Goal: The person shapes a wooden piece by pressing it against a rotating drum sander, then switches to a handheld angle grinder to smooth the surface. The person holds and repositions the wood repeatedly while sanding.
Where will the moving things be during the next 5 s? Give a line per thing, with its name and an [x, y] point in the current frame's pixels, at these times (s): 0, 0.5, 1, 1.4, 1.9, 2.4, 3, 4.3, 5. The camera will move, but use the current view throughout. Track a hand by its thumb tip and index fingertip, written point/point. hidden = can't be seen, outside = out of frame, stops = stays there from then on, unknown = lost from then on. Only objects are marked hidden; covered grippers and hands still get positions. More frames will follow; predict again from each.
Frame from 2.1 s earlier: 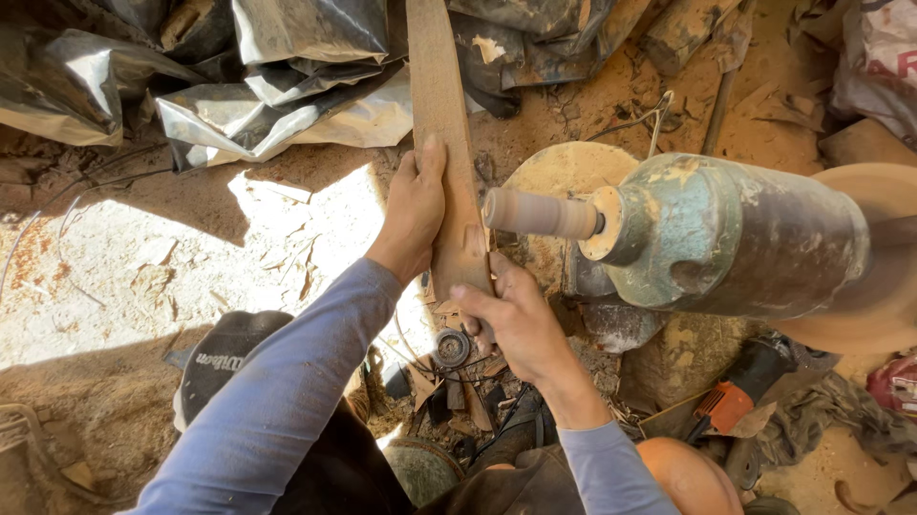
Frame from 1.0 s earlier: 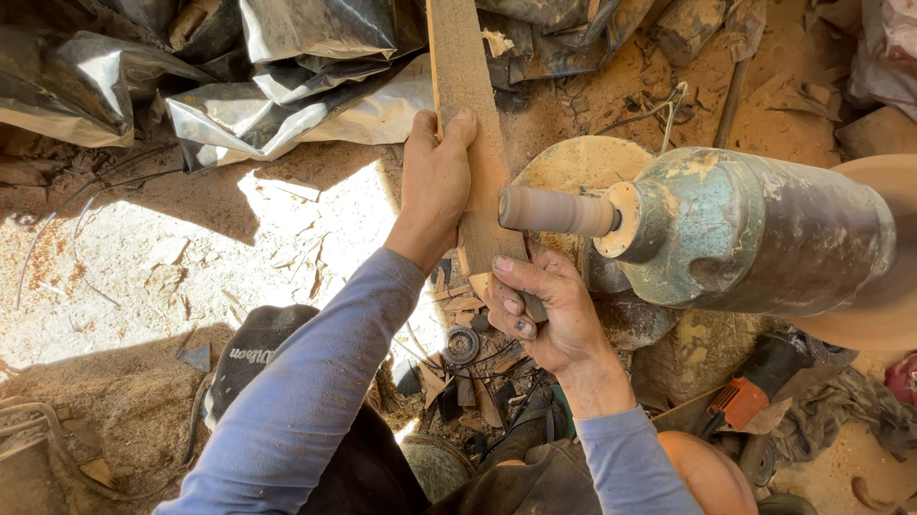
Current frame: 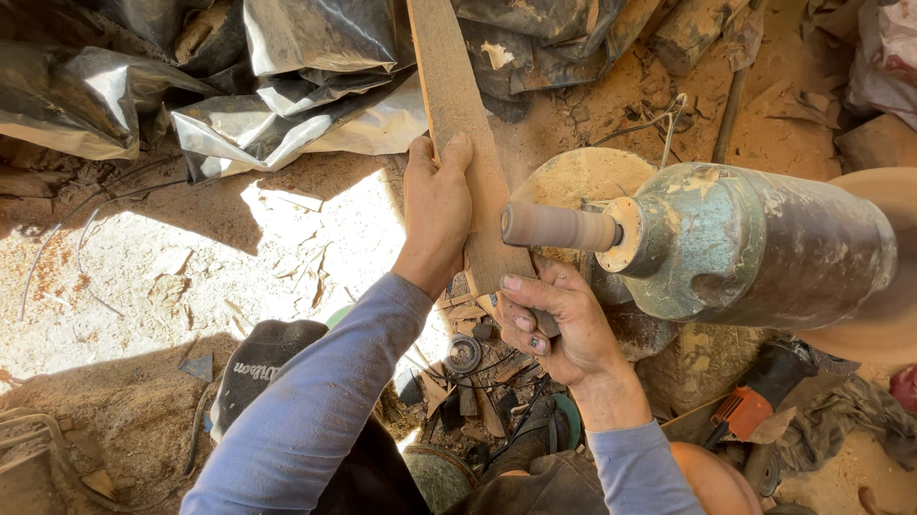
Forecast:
long flat wooden piece with curved tip: [466, 133] [465, 130] [462, 135] [458, 151] [458, 164] [467, 150] [478, 141] [467, 139] [459, 152]
left hand: [458, 137]/[461, 135] [458, 132]/[464, 136] [457, 145]/[461, 146] [433, 159]/[454, 170] [422, 164]/[465, 191] [446, 146]/[466, 158] [468, 150]/[478, 160] [466, 157]/[476, 162] [454, 165]/[465, 175]
right hand: [511, 278]/[508, 288] [509, 272]/[508, 284] [511, 279]/[510, 291] [464, 312]/[464, 306] [456, 333]/[480, 303] [471, 302]/[465, 296] [498, 278]/[490, 282] [508, 279]/[493, 286] [491, 284]/[492, 295]

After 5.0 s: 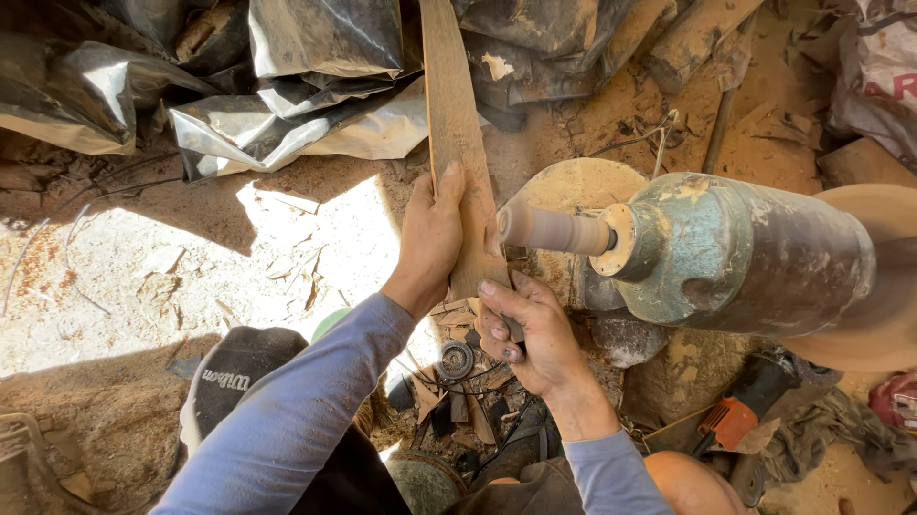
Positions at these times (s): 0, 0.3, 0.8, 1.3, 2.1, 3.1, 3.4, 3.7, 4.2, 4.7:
long flat wooden piece with curved tip: [458, 152] [457, 153] [465, 150] [481, 139] [478, 137] [452, 148] [449, 157] [456, 157] [463, 145] [477, 138]
left hand: [453, 164]/[463, 175] [441, 168]/[462, 177] [438, 153]/[478, 193] [464, 144]/[479, 153] [468, 144]/[484, 159] [426, 161]/[466, 194] [421, 162]/[465, 184] [426, 162]/[475, 193] [442, 156]/[475, 180] [464, 146]/[483, 155]
right hand: [489, 282]/[489, 292] [469, 297]/[469, 302] [454, 297]/[455, 295] [490, 275]/[479, 276] [504, 276]/[489, 278] [451, 291]/[459, 292] [441, 310]/[466, 305] [442, 315]/[461, 310] [460, 282]/[455, 292] [495, 268]/[483, 274]

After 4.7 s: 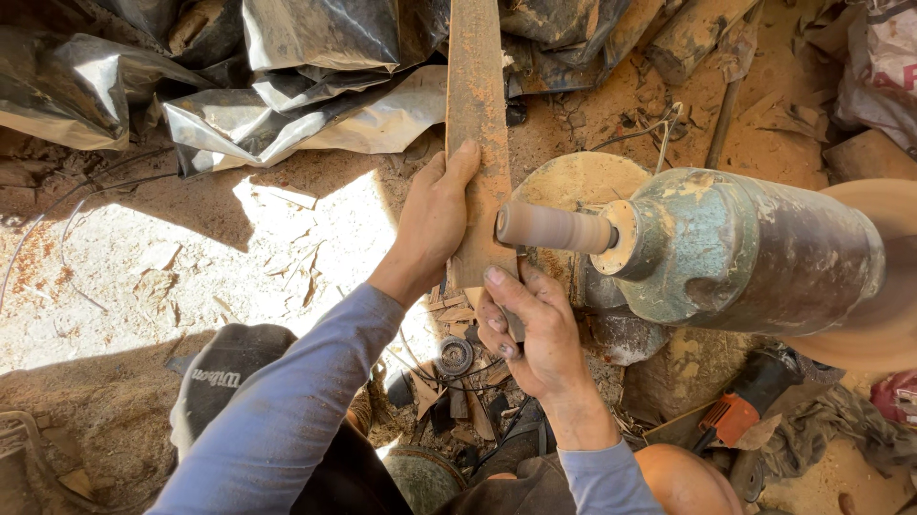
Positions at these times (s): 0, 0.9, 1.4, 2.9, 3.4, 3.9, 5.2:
long flat wooden piece with curved tip: [481, 137] [477, 134] [476, 137] [480, 136] [429, 176] [476, 347] [457, 357]
left hand: [468, 145]/[487, 155] [468, 145]/[489, 160] [469, 149]/[488, 165] [469, 153]/[483, 164] [400, 172]/[446, 198] [492, 360]/[505, 315] [412, 219]/[446, 215]
right hand: [498, 271]/[486, 277] [513, 274]/[498, 278] [517, 280]/[506, 293] [507, 269]/[501, 283] [436, 339]/[457, 331] [578, 461]/[602, 434] [445, 368]/[438, 342]

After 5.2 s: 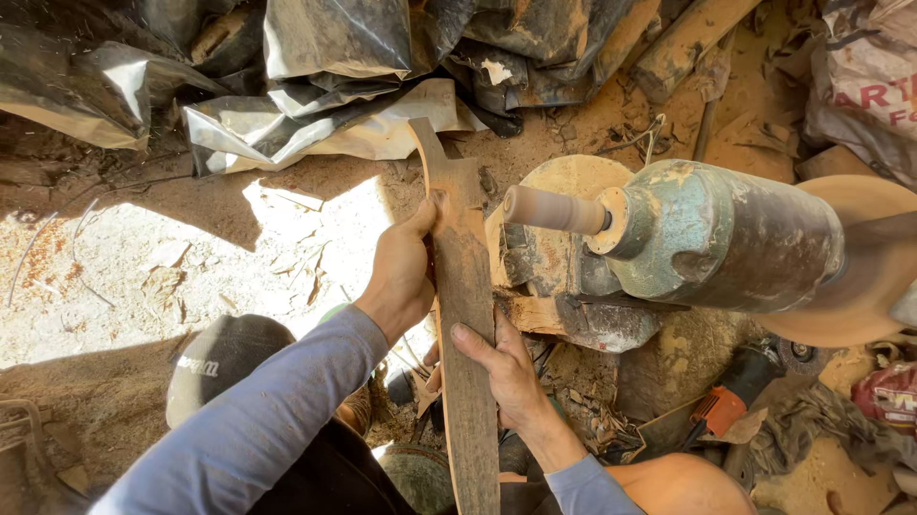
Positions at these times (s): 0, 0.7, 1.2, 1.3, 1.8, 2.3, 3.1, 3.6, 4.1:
long flat wooden piece with curved tip: [466, 322] [492, 297] [496, 295] [497, 295] [500, 292] [505, 292] [508, 292] stops
left hand: [426, 197]/[456, 197] [453, 191]/[483, 194] [457, 184]/[480, 185] [459, 186]/[482, 184] [460, 184]/[478, 185] [463, 185]/[478, 190] stops
right hand: [456, 327]/[447, 309] [485, 303]/[472, 287] [492, 303]/[478, 285] [494, 302]/[480, 282] [498, 301]/[484, 281] [504, 301]/[490, 286] [506, 303]/[490, 283] [510, 301]/[495, 279] [512, 302]/[495, 276]

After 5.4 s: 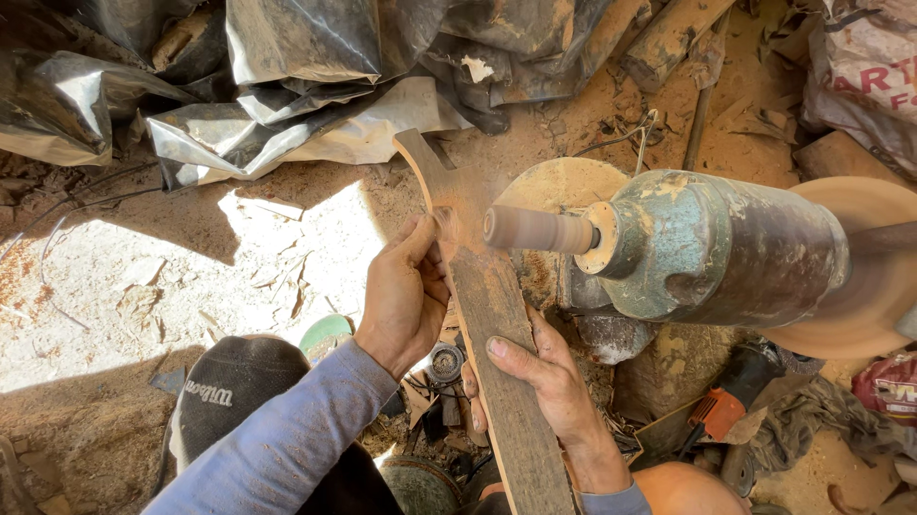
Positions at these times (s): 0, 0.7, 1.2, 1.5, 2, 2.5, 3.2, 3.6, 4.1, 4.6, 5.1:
long flat wooden piece with curved tip: [497, 329] [498, 338] [454, 355] [466, 344] [487, 330] [484, 334] [485, 330] stops
left hand: [424, 216]/[450, 221] [423, 224]/[452, 226] [368, 229]/[419, 246] [406, 217]/[436, 215] [431, 196]/[456, 202] [426, 198]/[447, 206] [433, 201]/[457, 205] [433, 202]/[456, 211] [434, 202]/[454, 220] [431, 198]/[451, 211] [431, 201]/[448, 218]
right hand: [495, 345]/[478, 313] [497, 352]/[480, 319] [441, 376]/[438, 330] [456, 361]/[451, 323] [473, 345]/[467, 308] [471, 347]/[466, 304] [473, 349]/[464, 309] [479, 346]/[472, 312] [484, 347]/[473, 320] [478, 344]/[470, 313] [487, 345]/[473, 318]

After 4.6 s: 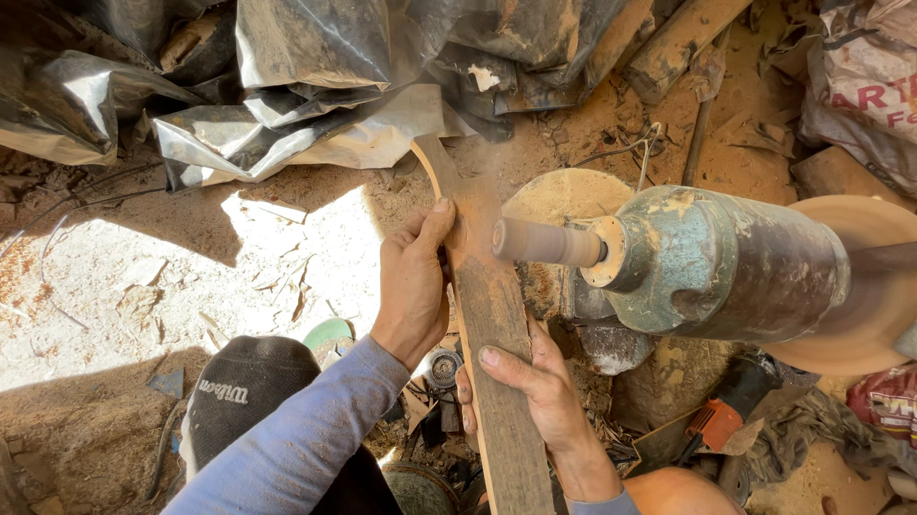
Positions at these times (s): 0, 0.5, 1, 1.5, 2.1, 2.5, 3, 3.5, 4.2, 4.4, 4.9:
long flat wooden piece with curved tip: [496, 335] [498, 336] [500, 338] [478, 350] [489, 334] [492, 324] stops
left hand: [441, 205]/[461, 217] [442, 208]/[457, 224] [441, 206]/[456, 227] [432, 228]/[455, 223] [459, 209]/[468, 217] [457, 200]/[464, 212] [452, 205]/[459, 213] stops
right hand: [486, 350]/[476, 318] [495, 351]/[480, 324] [497, 353]/[482, 326] [465, 359]/[463, 321] [477, 341]/[466, 315] [482, 334]/[471, 302] [486, 337]/[470, 315] [481, 337]/[471, 309] stops

